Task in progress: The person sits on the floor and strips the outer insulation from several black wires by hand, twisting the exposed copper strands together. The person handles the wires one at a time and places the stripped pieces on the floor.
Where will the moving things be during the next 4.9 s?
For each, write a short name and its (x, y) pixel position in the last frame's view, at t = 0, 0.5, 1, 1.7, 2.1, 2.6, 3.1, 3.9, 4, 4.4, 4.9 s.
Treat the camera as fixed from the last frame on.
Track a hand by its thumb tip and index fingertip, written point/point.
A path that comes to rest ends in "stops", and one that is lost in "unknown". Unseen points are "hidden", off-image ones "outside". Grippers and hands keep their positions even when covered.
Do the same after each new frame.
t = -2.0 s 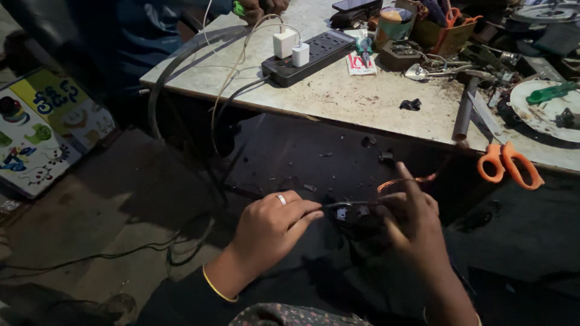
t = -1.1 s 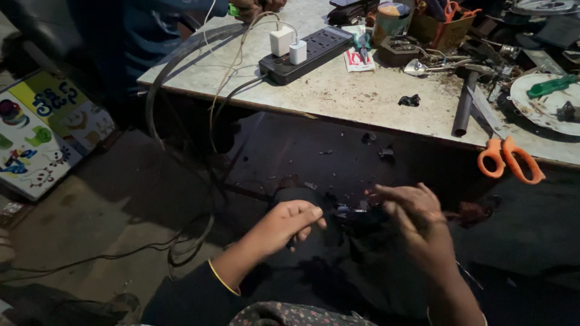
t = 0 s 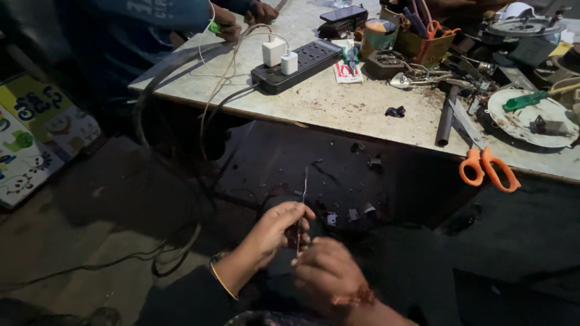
black wire with exposed copper strands: (299, 231) (317, 234) (337, 220) (332, 210) (321, 220) (326, 215) (328, 216) (325, 227) (326, 223) (318, 225) (357, 210)
left hand: (299, 207)/(310, 219) (317, 244)/(313, 258) (315, 247)/(317, 220) (304, 216)/(299, 202) (286, 207)/(284, 216) (306, 223)/(302, 200) (305, 219)/(303, 208) (302, 218)/(300, 242) (303, 218)/(300, 240) (304, 219)/(309, 242) (313, 230)/(310, 209)
right hand: (295, 280)/(293, 271) (334, 251)/(318, 209) (358, 227)/(355, 218) (367, 220)/(367, 209) (353, 231)/(354, 220) (353, 226)/(349, 221) (352, 228)/(346, 223) (342, 225)/(343, 218) (341, 222)/(343, 214) (328, 239)/(327, 217) (392, 201)/(385, 203)

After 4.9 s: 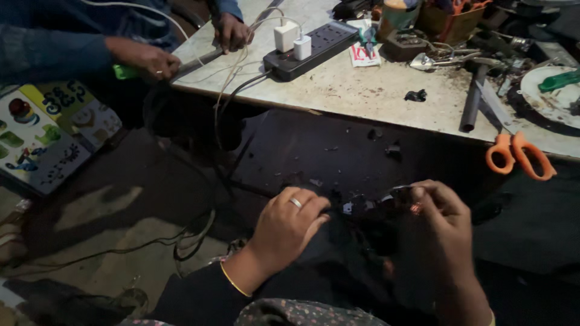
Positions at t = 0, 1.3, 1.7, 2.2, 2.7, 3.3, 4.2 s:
black wire with exposed copper strands: (376, 200) (374, 223) (369, 190) (311, 197) (317, 207) (309, 222) (313, 225)
left hand: (329, 221)/(326, 199) (312, 266)/(325, 271) (323, 216)/(312, 200) (272, 191)/(272, 209) (294, 220)/(286, 188) (279, 229)/(288, 235) (290, 232)/(286, 228)
right hand: (415, 191)/(407, 194) (424, 205)/(421, 199) (416, 197)/(409, 195) (347, 203)/(343, 208) (351, 206)/(346, 210) (344, 225)/(341, 222) (340, 225)/(336, 224)

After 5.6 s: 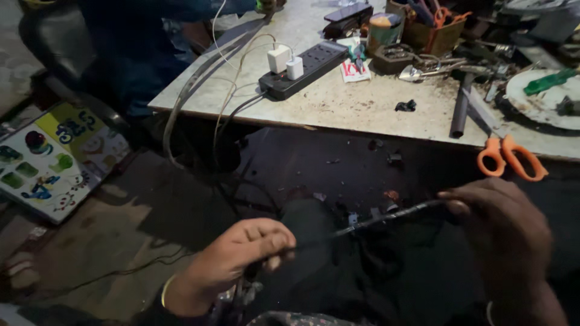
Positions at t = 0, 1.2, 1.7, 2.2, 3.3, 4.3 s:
black wire with exposed copper strands: (367, 224) (403, 232) (387, 222) (378, 225) (361, 270) (343, 243)
left hand: (279, 243)/(291, 250) (335, 244)/(337, 239) (329, 235)/(328, 226) (331, 246)/(317, 225) (315, 292)/(318, 315) (299, 239)/(301, 250)
right hand: (449, 201)/(458, 194) (490, 232)/(487, 223) (461, 223)/(457, 215) (439, 224)/(433, 221) (405, 249)/(403, 237) (394, 252)/(386, 239)

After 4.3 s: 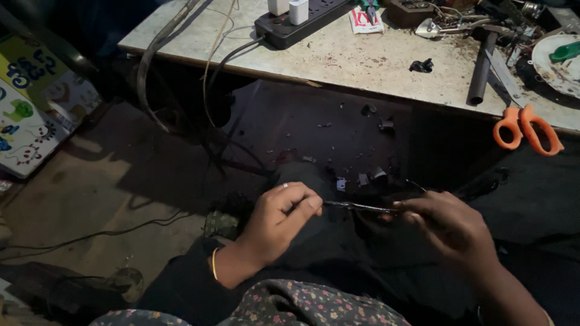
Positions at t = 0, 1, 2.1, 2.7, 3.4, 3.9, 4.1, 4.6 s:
black wire with exposed copper strands: (360, 206) (361, 228) (334, 213) (370, 180) (383, 169) (371, 189) (370, 199) (386, 199)
left hand: (316, 201)/(315, 212) (350, 233)/(351, 223) (215, 134)/(229, 137) (365, 260)/(382, 217) (326, 199)/(317, 156) (336, 223)/(342, 199) (342, 235)/(363, 223) (320, 201)/(342, 186)
right hand: (411, 218)/(403, 204) (362, 243)/(362, 191) (371, 231)/(361, 236) (391, 195)/(383, 192) (419, 187)/(412, 178) (419, 198)/(412, 186) (414, 201)/(411, 187) (431, 201)/(430, 193)

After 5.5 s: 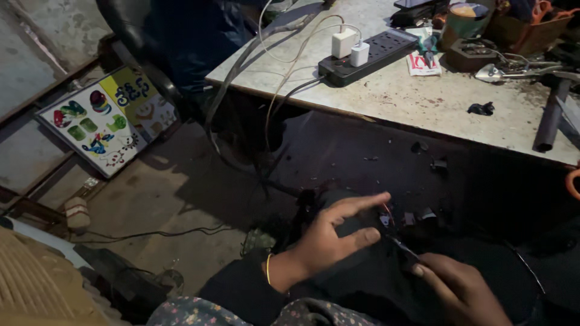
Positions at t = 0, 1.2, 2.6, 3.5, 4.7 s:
black wire with exposed copper strands: (403, 247) (425, 223) (425, 241) (439, 259) (419, 248)
left hand: (377, 238)/(383, 198) (395, 246)/(389, 217) (376, 232)/(372, 259) (382, 242)/(369, 268) (393, 249)/(386, 239)
right hand: (417, 273)/(410, 264) (452, 245)/(447, 230) (477, 257)/(470, 235) (487, 282)/(478, 247) (466, 274)/(462, 248)

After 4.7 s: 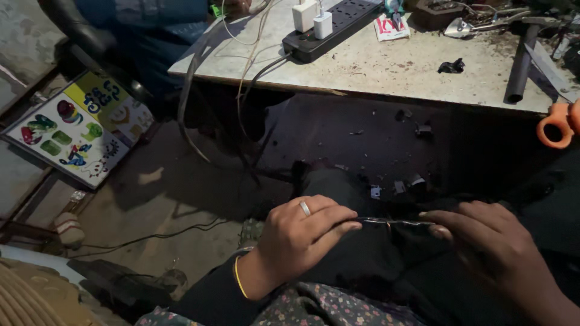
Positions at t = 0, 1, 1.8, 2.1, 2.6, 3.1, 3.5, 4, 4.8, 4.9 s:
black wire with exposed copper strands: (388, 221) (379, 227) (372, 243) (373, 229) (380, 254) (391, 228) (386, 229) (374, 231) (311, 133) (317, 135)
left hand: (356, 227)/(349, 217) (355, 232)/(352, 222) (354, 225)/(358, 243) (347, 211)/(356, 230) (371, 239)/(404, 270) (358, 234)/(352, 176) (359, 244)/(367, 235) (349, 229)/(353, 237) (276, 156)/(282, 151) (289, 162)/(298, 154)
right hand: (438, 239)/(432, 214) (416, 257)/(402, 219) (395, 253)/(388, 237) (404, 240)/(391, 208) (413, 229)/(404, 217) (419, 253)/(416, 223) (415, 241)/(412, 220) (408, 239)/(403, 218) (368, 249)/(365, 232) (364, 249)/(366, 220)

